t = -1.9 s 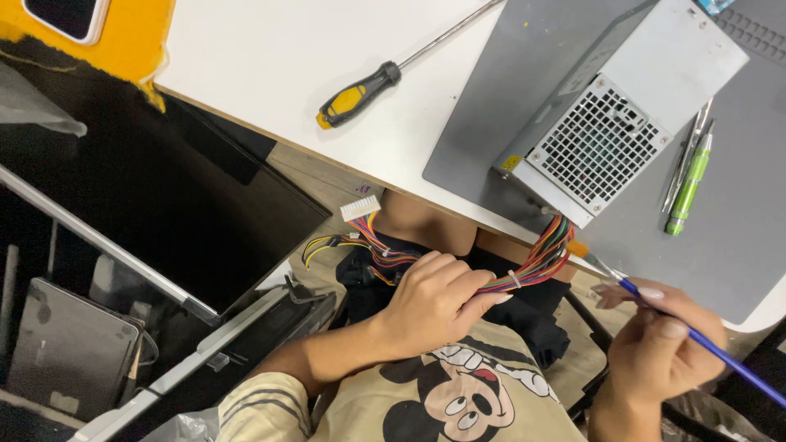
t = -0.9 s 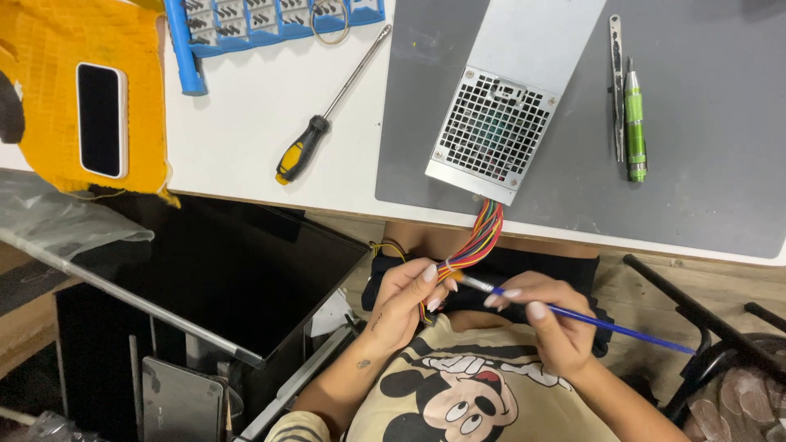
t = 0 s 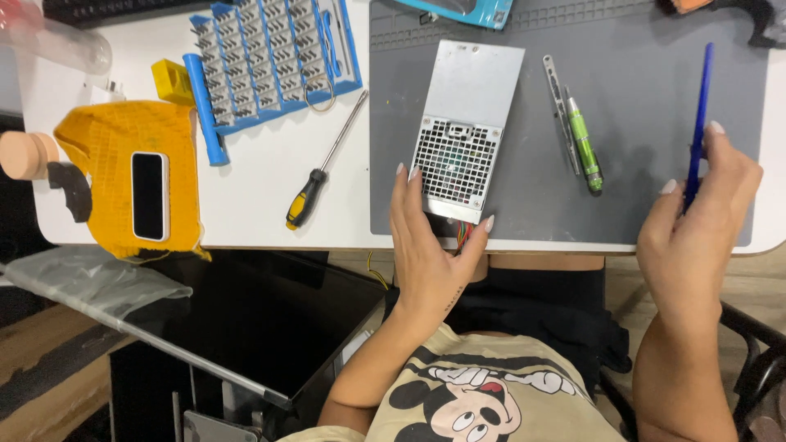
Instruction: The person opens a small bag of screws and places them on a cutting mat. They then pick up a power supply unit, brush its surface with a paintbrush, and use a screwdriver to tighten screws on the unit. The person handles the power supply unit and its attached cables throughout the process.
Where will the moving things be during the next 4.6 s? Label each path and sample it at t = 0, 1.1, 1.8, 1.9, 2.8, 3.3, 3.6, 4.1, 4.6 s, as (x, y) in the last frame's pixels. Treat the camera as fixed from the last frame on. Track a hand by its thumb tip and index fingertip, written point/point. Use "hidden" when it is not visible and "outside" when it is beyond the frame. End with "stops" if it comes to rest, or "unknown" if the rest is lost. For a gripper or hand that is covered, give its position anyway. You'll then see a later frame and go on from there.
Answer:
silver power supply unit with cables: (464, 130) (473, 192) (465, 195) (473, 191) (465, 182) (456, 180) (457, 200) (448, 165) (452, 167)
blue paintbrush: (699, 135) (640, 129) (588, 148) (623, 134) (650, 163) (571, 202) (587, 189) (576, 177) (577, 175)
left hand: (486, 223)/(419, 173) (394, 238)/(410, 167) (375, 261)/(345, 258) (399, 266)/(359, 253) (320, 279)/(307, 300) (255, 250)/(233, 247) (234, 279)/(209, 281) (254, 262)/(232, 263) (256, 233)/(234, 228)
right hand: (680, 189)/(716, 128) (647, 182)/(664, 183) (518, 153)/(516, 145) (536, 138)/(540, 137) (631, 154)/(642, 146) (503, 233)/(561, 187) (537, 187)/(581, 173) (510, 212)/(561, 169) (510, 208)/(566, 173)

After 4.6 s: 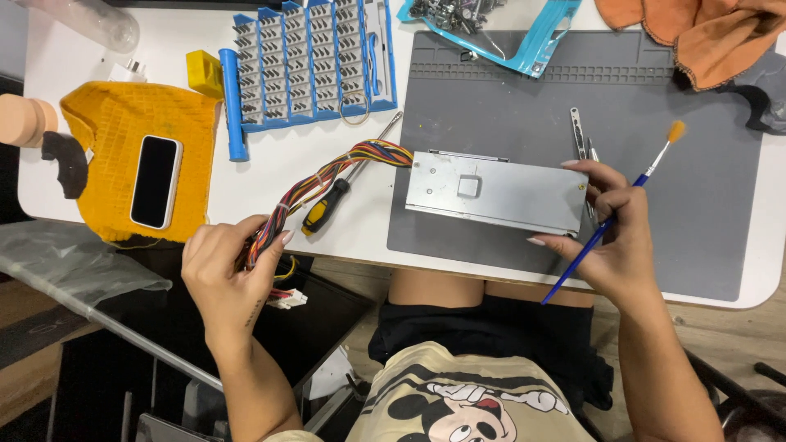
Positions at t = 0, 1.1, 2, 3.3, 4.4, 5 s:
silver power supply unit with cables: (496, 193) (490, 211) (488, 234) (491, 198) stops
blue paintbrush: (612, 216) (604, 226) (600, 244) (627, 236) (593, 253) (596, 250)
left hand: (288, 231)/(267, 224) (291, 214)/(273, 201) (304, 226)/(284, 210) (457, 243)/(404, 144) (450, 229)/(404, 165) (467, 231)/(436, 197)
right hand: (542, 238)/(601, 213) (548, 223)/(597, 223) (544, 256)/(592, 231) (545, 243)/(601, 223) (522, 246)/(561, 234) (529, 242)/(562, 224)

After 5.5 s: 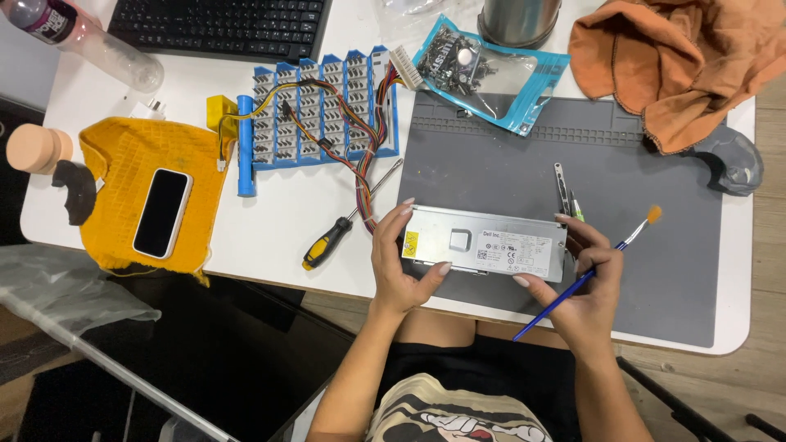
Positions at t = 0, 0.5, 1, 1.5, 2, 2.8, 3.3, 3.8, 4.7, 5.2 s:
silver power supply unit with cables: (484, 243) (485, 240) (482, 238) (493, 236) (465, 233) (461, 235) (461, 238) stops
blue paintbrush: (587, 275) (665, 236) (617, 200) (622, 193) stops
green precision screwdriver: (576, 210) (576, 210) (576, 210) (643, 226) (642, 239) (615, 233) (597, 227) (581, 222) (593, 225) (606, 232)
left hand: (449, 263)/(409, 210) (459, 247)/(430, 206) (515, 281)/(493, 213) (510, 285)/(494, 213) (556, 283)/(555, 217) (559, 281)/(547, 217) (553, 282)/(543, 213) stops
right hand: (519, 272)/(577, 264) (673, 249)/(651, 235) (572, 242)/(592, 237) (620, 224)/(637, 217) (710, 236)/(612, 242) (663, 225)/(621, 234) (632, 224)/(603, 236) (606, 225)/(592, 233) (621, 224)/(600, 235) (627, 230)/(604, 252)

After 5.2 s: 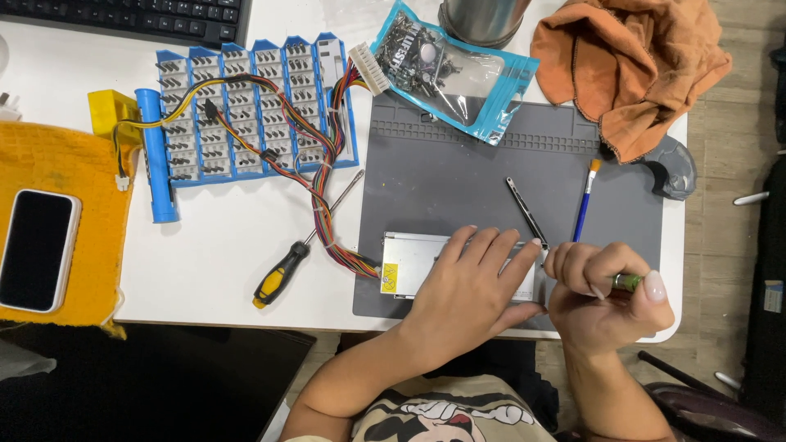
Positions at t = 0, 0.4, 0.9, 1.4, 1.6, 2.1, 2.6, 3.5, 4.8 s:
green precision screwdriver: (620, 282) (604, 283) (597, 279) (590, 274) (584, 273) (598, 265) (591, 231) (616, 270) hidden
left hand: (542, 307)/(532, 243) (547, 312)/(532, 247) (610, 333)/(656, 305) (596, 314)/(642, 276) (593, 304)/(634, 280) (622, 309)/(642, 280) (577, 276)/(606, 227) (576, 271)/(569, 260) (554, 268)/(544, 266)
right hand: (641, 281)/(604, 291) (616, 284)/(609, 290) (580, 261)/(580, 278) (602, 229)/(569, 266) (587, 235)/(565, 266) (576, 239)/(540, 255) (590, 226)/(576, 274) (659, 232)/(588, 266) (542, 280)/(591, 309)

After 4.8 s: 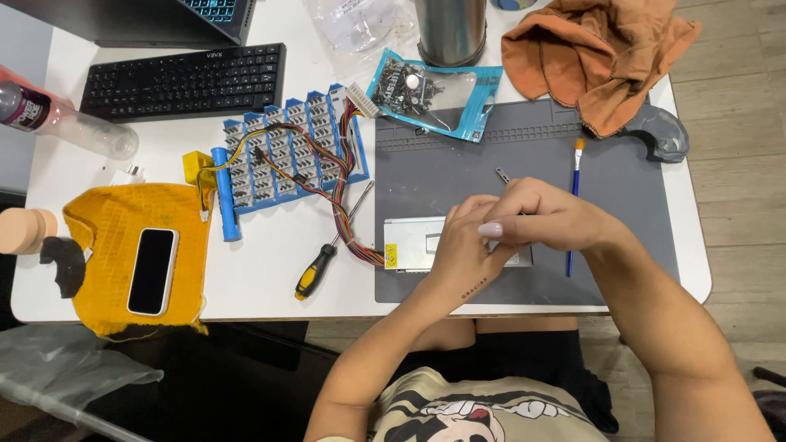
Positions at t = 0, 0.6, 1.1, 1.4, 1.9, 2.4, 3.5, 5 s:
silver power supply unit with cables: (430, 243) (440, 244) (452, 240) (444, 244) (446, 243) (441, 240) (419, 237) (436, 241)
green precision screwdriver: hidden (546, 232) (549, 222) (555, 235) (569, 241) (552, 246) (596, 243) (524, 225)
left hand: (523, 232)/(516, 233) (540, 267)/(513, 209) (506, 258)/(507, 241) (490, 255)/(500, 238) (469, 264)/(445, 222) (458, 249)/(451, 221) (483, 215)/(495, 233) (525, 241)/(534, 202)
right hand: (483, 228)/(534, 249) (553, 241)/(595, 246) (552, 211)/(560, 248) (561, 255)/(594, 242) (580, 242)/(612, 261) (585, 250)/(571, 236) (582, 253)/(590, 235) (584, 227)/(564, 240)

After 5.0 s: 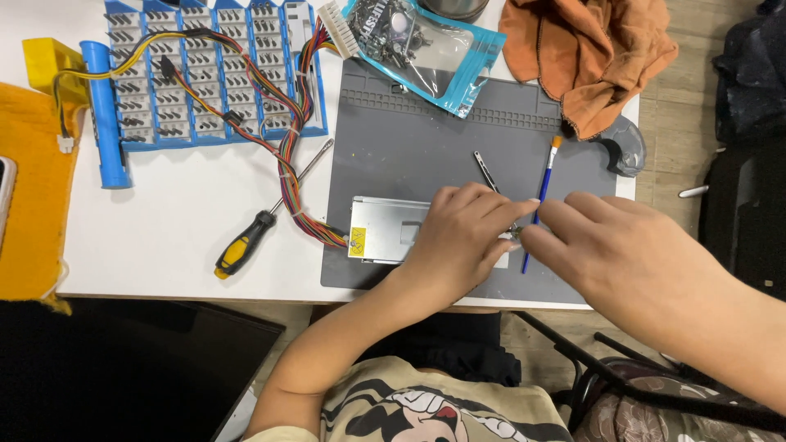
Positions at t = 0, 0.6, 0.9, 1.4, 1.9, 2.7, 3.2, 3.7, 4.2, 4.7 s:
silver power supply unit with cables: (411, 231) (407, 229) (408, 228) (435, 237) (435, 237) (386, 229) (395, 222) (407, 225) stops
green precision screwdriver: (521, 231) (535, 232) (574, 241) (655, 235) (602, 218) (362, 243) (319, 260) (305, 269) (305, 261) (287, 268)
left hand: (510, 244)/(534, 207) (515, 228)/(512, 229) (524, 218)/(514, 228) (435, 155)/(447, 160) (434, 133)/(443, 131) (366, 269)/(338, 205) (369, 267)/(340, 205) (368, 267)/(332, 210) stops
right hand: (585, 244)/(564, 256) (607, 243)/(560, 242) (622, 260)/(604, 245) (674, 245)/(678, 226) (642, 225)/(600, 212) (378, 230)/(364, 267) (324, 261)/(323, 266) (304, 265)/(327, 259) (308, 266)/(324, 255) (266, 284)/(322, 274)

